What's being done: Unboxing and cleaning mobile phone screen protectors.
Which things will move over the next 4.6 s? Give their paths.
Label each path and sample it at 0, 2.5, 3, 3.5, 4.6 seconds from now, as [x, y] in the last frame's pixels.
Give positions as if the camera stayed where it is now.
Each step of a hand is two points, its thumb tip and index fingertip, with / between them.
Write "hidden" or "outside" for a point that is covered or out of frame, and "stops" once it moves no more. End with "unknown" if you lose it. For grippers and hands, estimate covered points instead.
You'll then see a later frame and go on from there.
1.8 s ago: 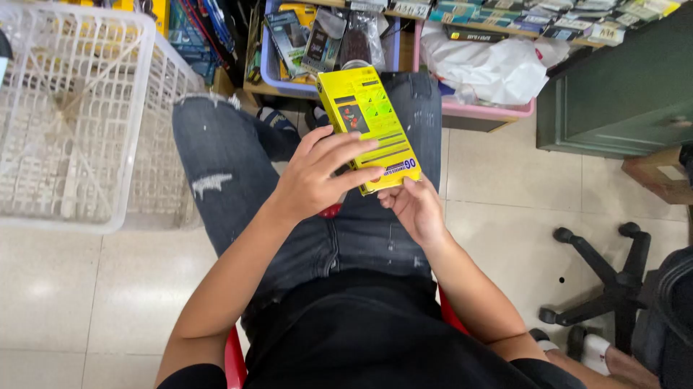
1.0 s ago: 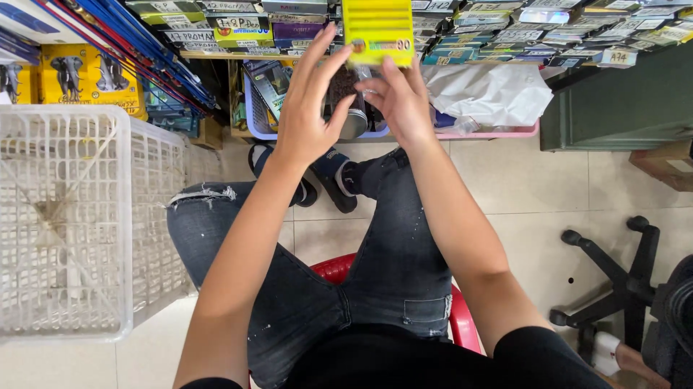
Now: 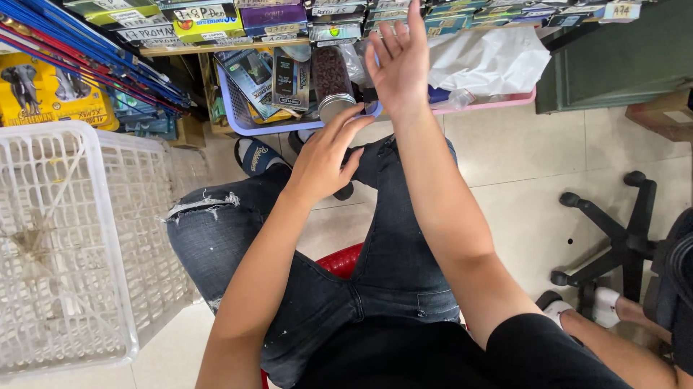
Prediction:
left hand: [361, 154]/[369, 117] [364, 158]/[373, 114] [360, 158]/[367, 114] [357, 159]/[365, 116] [74, 355]/[77, 306]

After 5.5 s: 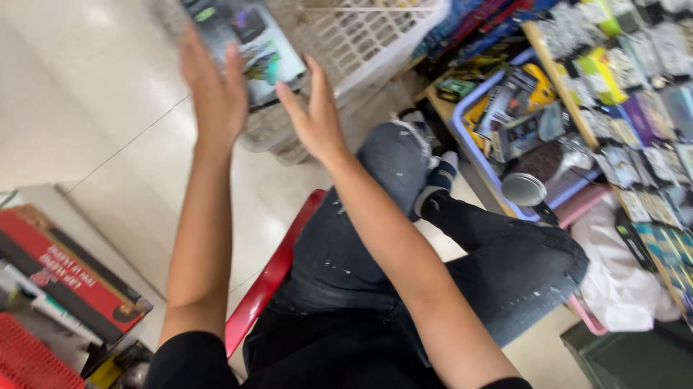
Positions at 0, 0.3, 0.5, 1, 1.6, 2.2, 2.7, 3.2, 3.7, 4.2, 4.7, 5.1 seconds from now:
small stack of silver screen protector boxes: [245, 45] [253, 63] stops
thick stack of silver and purple boxes: hidden hidden hidden hidden [615, 185] [634, 205] [637, 229] [678, 283] [486, 363] [404, 374] outside outside
left hand: [234, 50]/[187, 23] [375, 83]/[324, 28] [580, 204]/[620, 151] [563, 235]/[617, 209] [562, 234]/[615, 207] [560, 240]/[613, 216] [546, 237]/[593, 218] [559, 229]/[569, 227] [429, 315]/[479, 315] outside/[414, 325] outside outside
right hand: [283, 88]/[305, 56] [408, 130]/[433, 92] [581, 176]/[599, 163] [658, 196]/[623, 183] [642, 187]/[627, 184] [654, 201]/[622, 196] [634, 236]/[608, 226] [665, 332]/[651, 308] outside/[545, 345] outside/[422, 374] outside outside

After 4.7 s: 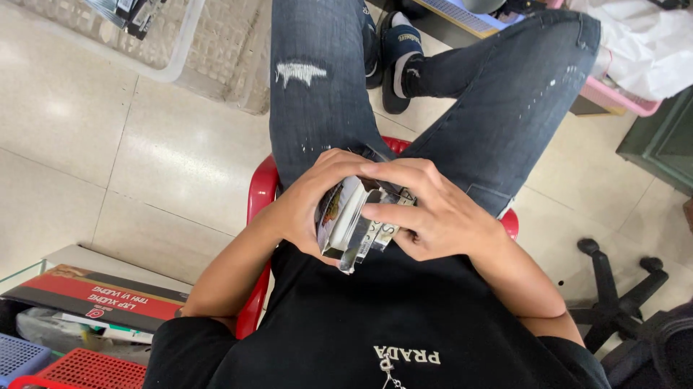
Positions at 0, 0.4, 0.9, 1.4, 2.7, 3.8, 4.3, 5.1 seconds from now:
thick stack of silver and purple boxes: [357, 219] [356, 230] [359, 230] [360, 230] [365, 199] outside outside outside
silver Anti-Static screen protector box: [114, 9] [114, 9] [114, 9] [114, 9] [114, 9] [114, 9] [114, 9] [314, 42]
left hand: [349, 265]/[371, 168] [346, 296]/[363, 225] [352, 297]/[374, 230] [354, 296]/[379, 225] [341, 251]/[356, 180] [264, 44]/[211, 3] [236, 34]/outside [248, 78]/[276, 69]
right hand: [393, 220]/[359, 212] [387, 249]/[360, 259] [384, 257]/[354, 265] [385, 259]/[356, 261] [383, 227]/[342, 195] outside outside [275, 52]/outside

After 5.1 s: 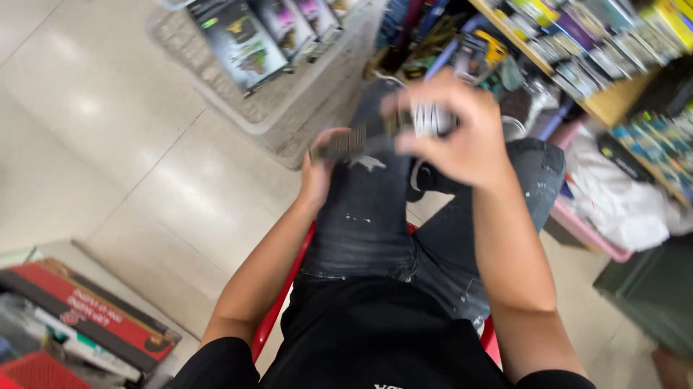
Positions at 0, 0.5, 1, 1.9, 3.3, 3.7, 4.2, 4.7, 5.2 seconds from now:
silver Anti-Static screen protector box: [379, 132] [462, 320] [443, 325] [433, 330] [434, 287] [483, 253] [501, 327] [508, 328] [417, 242]
left hand: [331, 144]/[350, 143] [424, 334]/[475, 278] [413, 335]/[469, 293] [390, 341]/[457, 305] [424, 273]/[454, 259] [439, 307]/[470, 209] outside/[590, 366] [476, 375]/[532, 287] [380, 279]/[422, 202]
right hand: [392, 140]/[403, 100] [463, 333]/[490, 317] [444, 338]/[472, 331] [458, 351]/[466, 339] [484, 272]/[501, 255] [521, 259]/[512, 247] [547, 276]/[502, 245] [519, 279]/[495, 246] [548, 300]/[537, 270]

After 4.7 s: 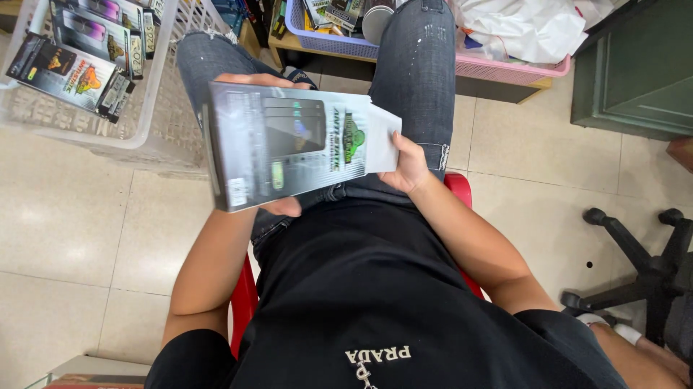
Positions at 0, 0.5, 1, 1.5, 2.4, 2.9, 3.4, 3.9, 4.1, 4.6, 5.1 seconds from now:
silver Anti-Static screen protector box: [290, 144] [218, 140] [222, 166] [259, 179] [254, 187] stops
bunch of white sleeves: [381, 140] [379, 136] [394, 147] [386, 161] [385, 177] stops
single white sleeve: hidden [415, 136] [419, 150] [428, 134] [432, 124] [367, 204] [355, 212] [347, 202] [333, 173] [314, 162] [279, 118]
black Super Glass screen protector: hidden hidden hidden hidden hidden hidden [396, 177] [457, 138] [478, 151] [344, 190] [314, 152]
left hand: [300, 208]/[242, 80] [166, 180]/[178, 97] [202, 140]/[219, 112] [268, 159]/[240, 121] [310, 179]/[327, 148] [323, 250]/[398, 201] [331, 244]/[396, 202] [328, 233]/[387, 196] [315, 208]/[376, 177] [309, 205]/[369, 170] [282, 150]/[339, 132]
right hand: [397, 133]/[369, 122] [432, 132]/[415, 116] [434, 144]/[436, 121] [451, 116]/[456, 105] [482, 101]/[470, 100] [392, 172]/[390, 158] [395, 187]/[394, 173] [553, 94]/[552, 99] [568, 105]/[562, 108] [357, 141]/[354, 133] [315, 227]/[300, 202]

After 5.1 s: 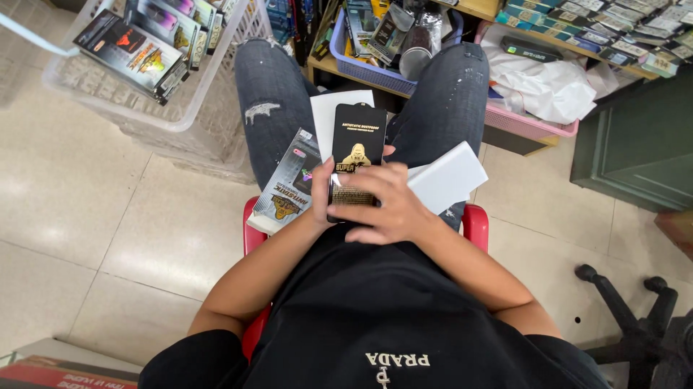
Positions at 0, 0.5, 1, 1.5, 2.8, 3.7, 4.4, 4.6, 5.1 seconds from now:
single white sleeve: [328, 124] [329, 120] [340, 132] [358, 139] [326, 131] [376, 157] [333, 130] [320, 127] [311, 140]
black Super Glass screen protector: [357, 160] [357, 158] [364, 163] [386, 171] [357, 153] [397, 185] [426, 149] [423, 143] [447, 142]
left hand: [328, 153]/[378, 147] [327, 151]/[381, 146] [333, 149]/[383, 147] [356, 165]/[392, 176] [326, 143]/[377, 134] [373, 180]/[411, 197] [321, 133]/[342, 128] [331, 139]/[334, 125] [334, 148]/[328, 133]
right hand: [349, 229]/[340, 203] [348, 247]/[335, 222] [357, 244]/[342, 211] [399, 240]/[366, 197] [382, 254]/[347, 215] [445, 167]/[412, 126] [457, 130]/[466, 100] [459, 137]/[469, 99] [486, 141]/[510, 111]

